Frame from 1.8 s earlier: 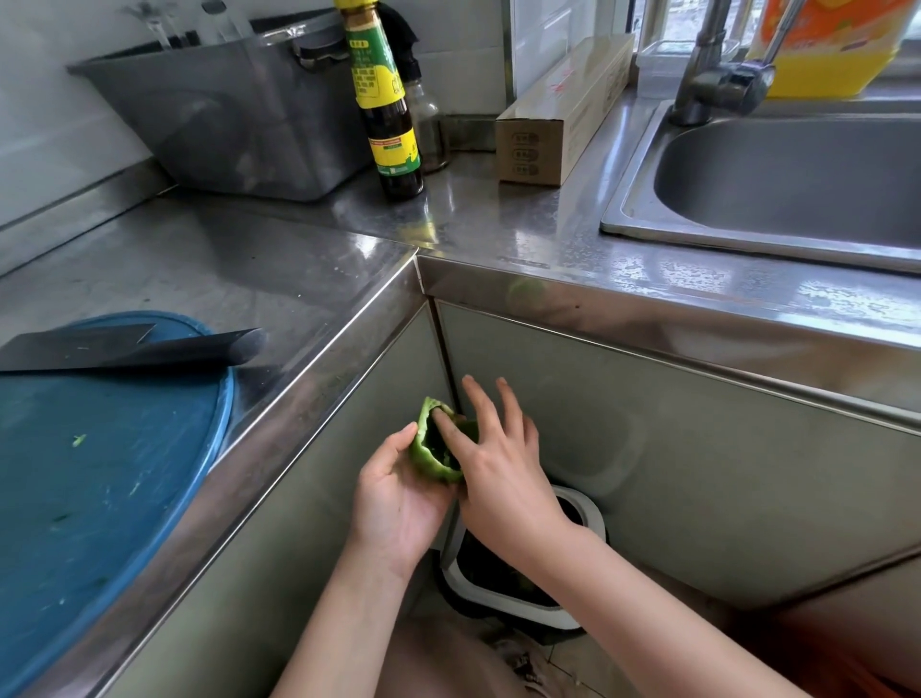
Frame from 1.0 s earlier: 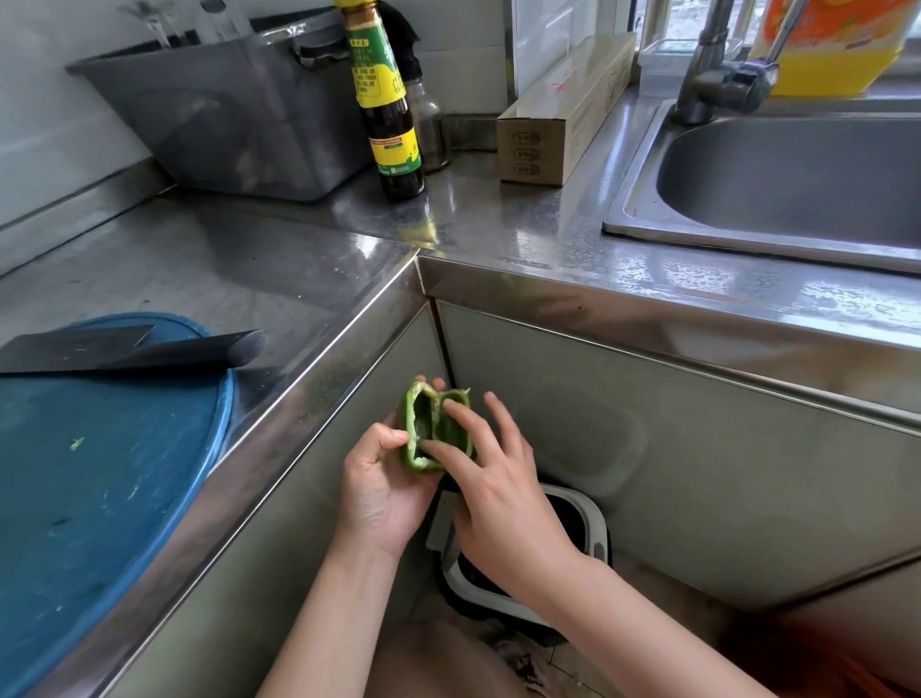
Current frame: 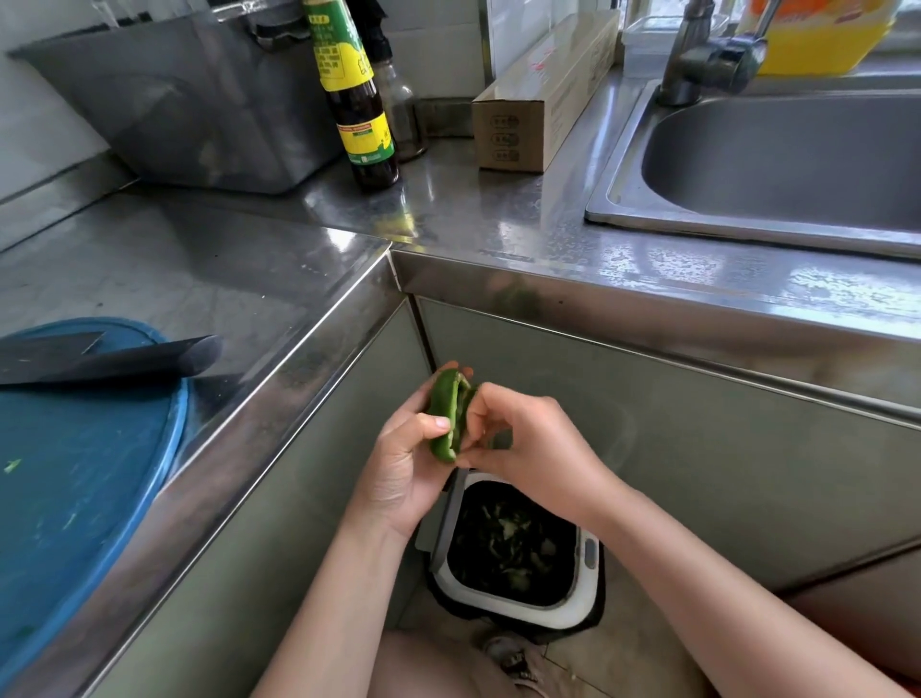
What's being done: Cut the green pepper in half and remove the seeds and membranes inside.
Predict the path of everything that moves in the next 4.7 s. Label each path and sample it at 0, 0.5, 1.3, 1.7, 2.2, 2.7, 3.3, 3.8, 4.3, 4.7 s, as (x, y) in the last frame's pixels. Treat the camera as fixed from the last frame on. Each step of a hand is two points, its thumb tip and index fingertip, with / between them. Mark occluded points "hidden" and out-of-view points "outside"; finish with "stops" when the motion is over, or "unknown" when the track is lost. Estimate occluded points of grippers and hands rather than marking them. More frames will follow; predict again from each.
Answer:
smaller green pepper half: (450, 413) (433, 426) (416, 414) (412, 429) (415, 446) (425, 434) (413, 418) (424, 423) (423, 435) (442, 467)
left hand: (452, 427)/(467, 371) (433, 444)/(429, 384) (434, 419)/(414, 384) (409, 467)/(408, 368) (408, 488)/(412, 386) (432, 479)/(425, 380) (424, 465)/(403, 366) (441, 467)/(423, 373) (432, 476)/(423, 387) (436, 486)/(446, 423)
right hand: (461, 458)/(475, 439) (494, 447)/(492, 453) (455, 439)/(455, 437) (513, 437)/(487, 414) (478, 428)/(465, 413) (443, 501)/(449, 488) (477, 429)/(477, 422) (452, 459)/(446, 441) (483, 425)/(488, 423) (452, 412)/(446, 409)

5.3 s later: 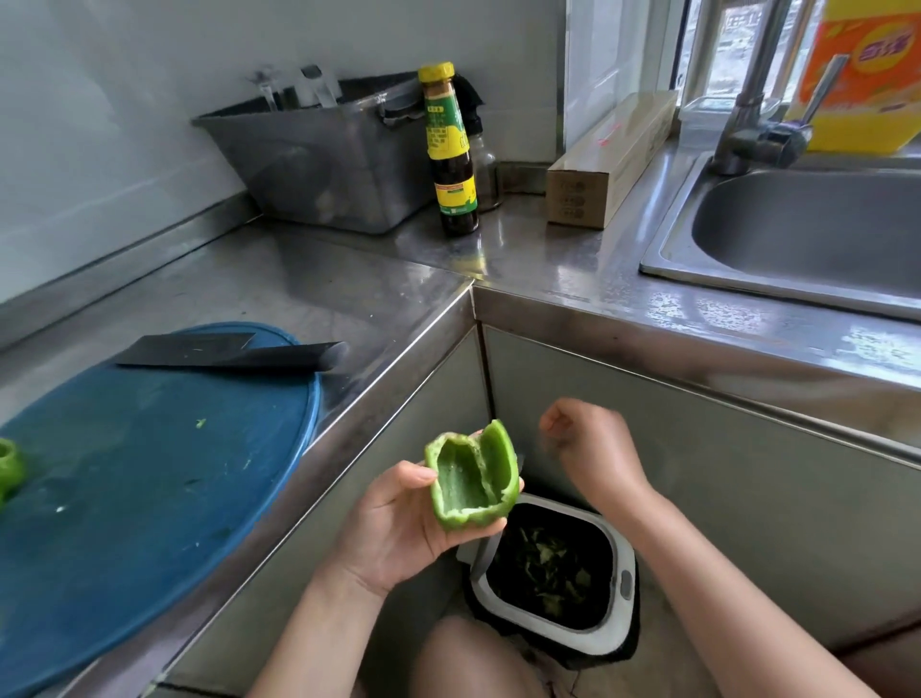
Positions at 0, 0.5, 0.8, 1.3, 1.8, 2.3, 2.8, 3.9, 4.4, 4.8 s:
smaller green pepper half: (473, 475) (392, 472) (236, 442) outside (98, 383) (91, 397) stops
larger green pepper half: (7, 469) (7, 469) (7, 469) (7, 469) (7, 469) (5, 473) outside (479, 453) (513, 490) (521, 496)
pale pepper seed core: hidden outside outside outside outside outside outside (454, 435) (518, 466) hidden
left hand: (459, 468)/(503, 446) (349, 492)/(406, 452) (131, 465)/(250, 411) outside (53, 365)/(64, 343) outside outside (476, 536)/(465, 416) (528, 547)/(504, 433) (545, 533)/(521, 434)
right hand: (569, 457)/(542, 438) (518, 422)/(507, 411) (433, 384)/(401, 366) (145, 435)/(149, 397) (162, 444)/(175, 437) (150, 447)/(149, 433) (83, 512)/(15, 506) (534, 416)/(520, 404) (501, 485)/(492, 436) (526, 457)/(511, 450)

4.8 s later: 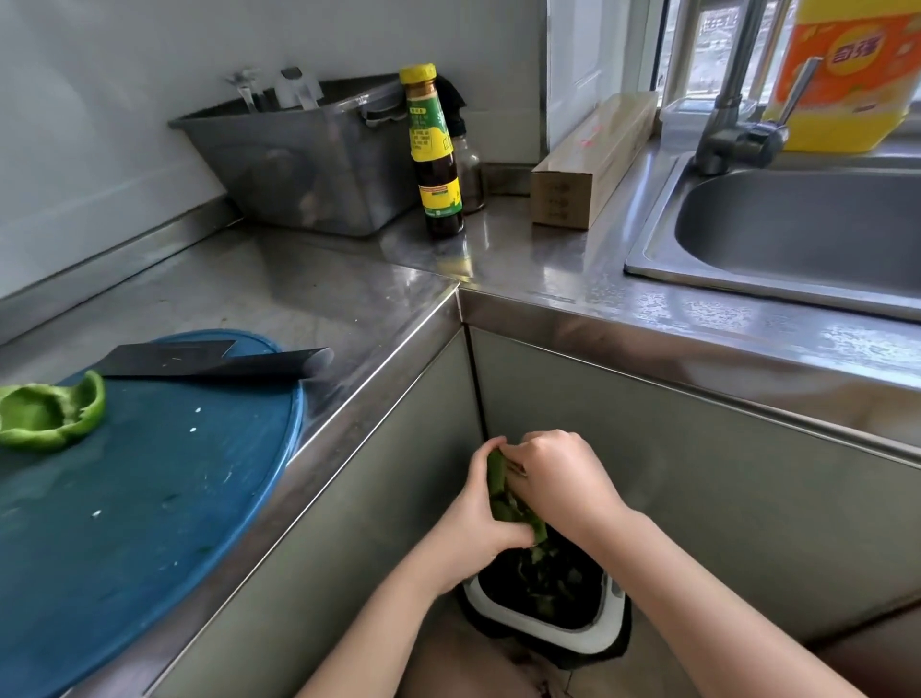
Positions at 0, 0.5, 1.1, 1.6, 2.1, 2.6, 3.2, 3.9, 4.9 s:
larger green pepper half: (511, 498) (506, 477) (506, 482) (496, 489) (485, 485) (462, 487) (454, 478) (473, 461) (468, 467)
pale pepper seed core: hidden hidden hidden (518, 467) (538, 465) (533, 521) hidden hidden hidden
left hand: (535, 536)/(509, 436) (539, 518)/(498, 416) (529, 531)/(512, 426) (502, 528)/(515, 437) (472, 508)/(517, 445) (460, 530)/(482, 439) (458, 477)/(493, 455) (464, 437)/(514, 449) (448, 444)/(496, 457)
right hand: (515, 459)/(500, 453) (510, 454)/(493, 450) (523, 468)/(530, 478) (513, 477)/(522, 478) (533, 477)/(526, 487) (535, 490)/(525, 464) (457, 497)/(444, 484) (482, 474)/(474, 493) (495, 455)/(492, 451)

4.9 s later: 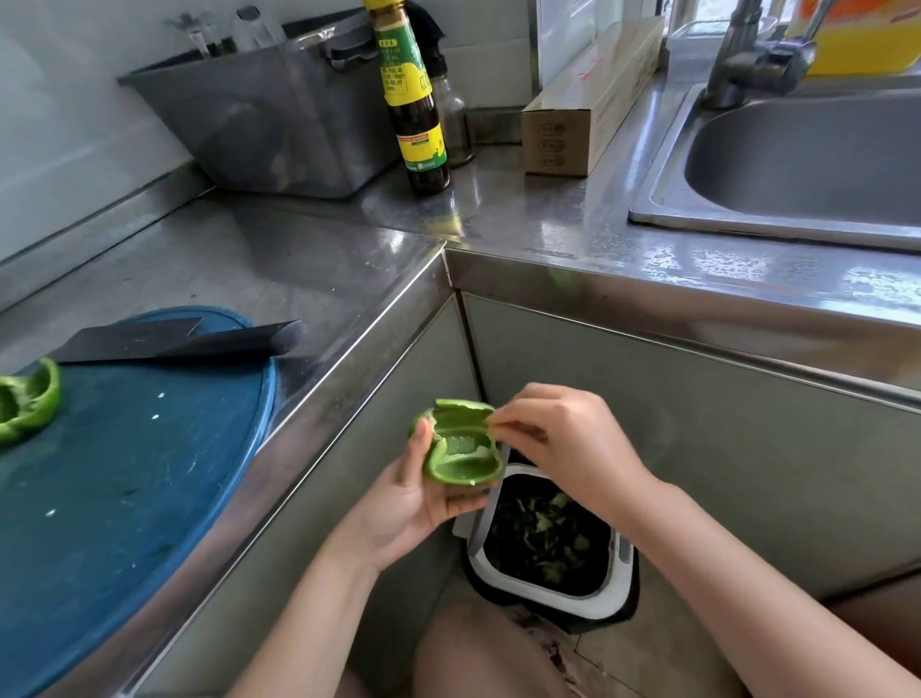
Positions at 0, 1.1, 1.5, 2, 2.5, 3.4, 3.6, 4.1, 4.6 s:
larger green pepper half: (460, 443) (473, 441) (484, 461) (465, 446) (463, 427) (467, 398) (469, 395) (466, 399) (473, 422)
left hand: (436, 421)/(492, 430) (467, 420)/(491, 419) (491, 443)/(508, 436) (442, 419)/(475, 429) (470, 434)/(482, 400) (476, 425)/(481, 364) (471, 414)/(483, 368) (458, 401)/(482, 378) (480, 448)/(483, 390)
right hand: (490, 429)/(488, 425) (493, 463)/(491, 479) (506, 470)/(507, 469) (534, 430)/(525, 426) (544, 444)/(490, 412) (532, 425)/(512, 416) (494, 441)/(506, 411) (508, 414)/(501, 410) (492, 417)/(504, 397)

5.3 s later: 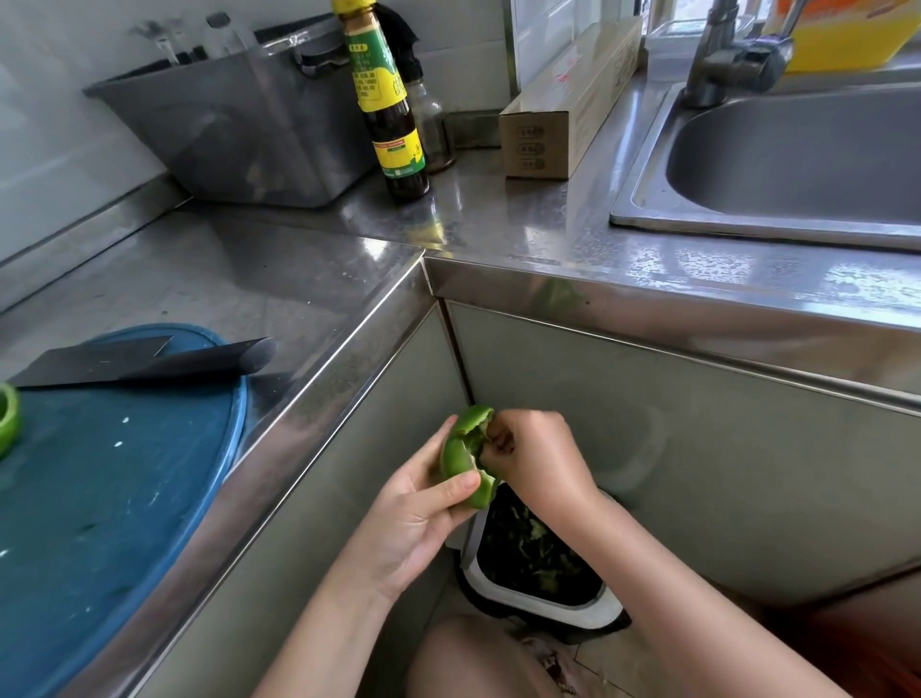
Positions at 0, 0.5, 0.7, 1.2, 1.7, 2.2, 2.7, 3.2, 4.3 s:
larger green pepper half: (469, 455) (445, 455) (439, 459) (424, 461) (431, 467) (423, 470) (411, 474) outside outside
left hand: (482, 488)/(473, 421) (431, 451)/(462, 436) (411, 435)/(468, 444) (377, 429)/(473, 452) (398, 432)/(502, 462) unknown
right hand: (484, 444)/(493, 451) (518, 433)/(509, 441) (547, 452)/(500, 423) (525, 435)/(509, 436) (511, 420)/(536, 439) (549, 432)/(525, 422) (521, 401)/(510, 392) (170, 340)/(194, 308) (145, 378)/(132, 340)

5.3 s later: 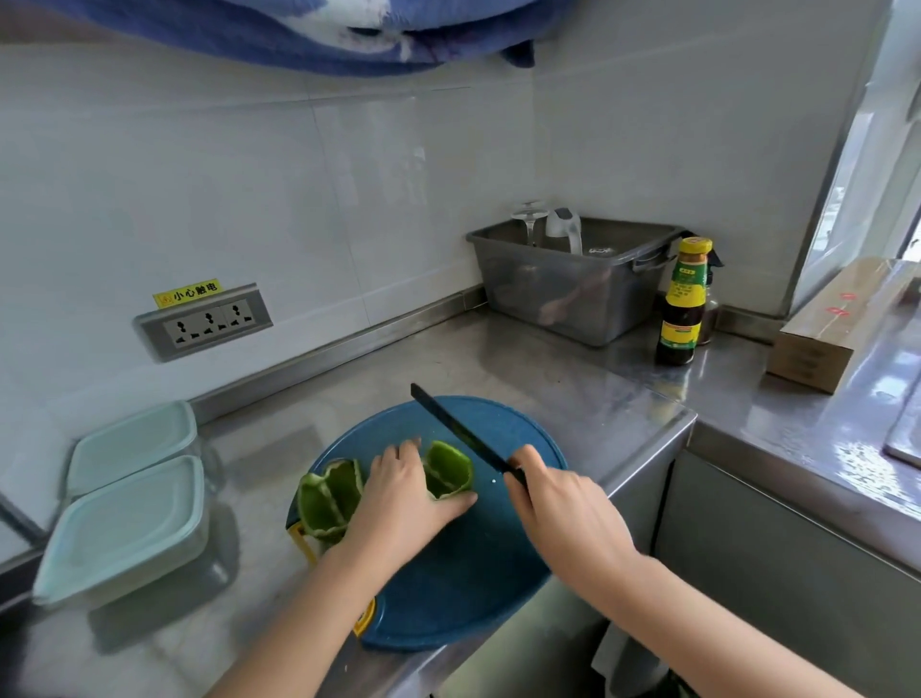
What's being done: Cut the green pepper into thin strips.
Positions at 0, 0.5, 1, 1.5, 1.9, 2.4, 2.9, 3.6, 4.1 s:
smaller green pepper half: (440, 469) (443, 482) (448, 481) (450, 481) (451, 485) stops
black kitchen knife: (469, 438) (454, 469) (466, 456) (458, 462) (451, 461) (468, 455) (460, 474) (469, 457) (464, 467)
left hand: (475, 485)/(419, 431) (479, 490)/(442, 446) (481, 490)/(445, 467) (482, 492)/(439, 467) (481, 493)/(435, 468) (481, 511)/(436, 465) (478, 509)/(427, 481) (484, 508)/(433, 467) (485, 507)/(432, 472)
right hand: (506, 465)/(518, 466) (535, 574)/(529, 536) (499, 496)/(524, 505) (505, 509)/(509, 502) (514, 501)/(493, 489) (487, 459)/(488, 470) (514, 556)/(527, 530) (491, 480)/(516, 495) (493, 494)/(517, 504)

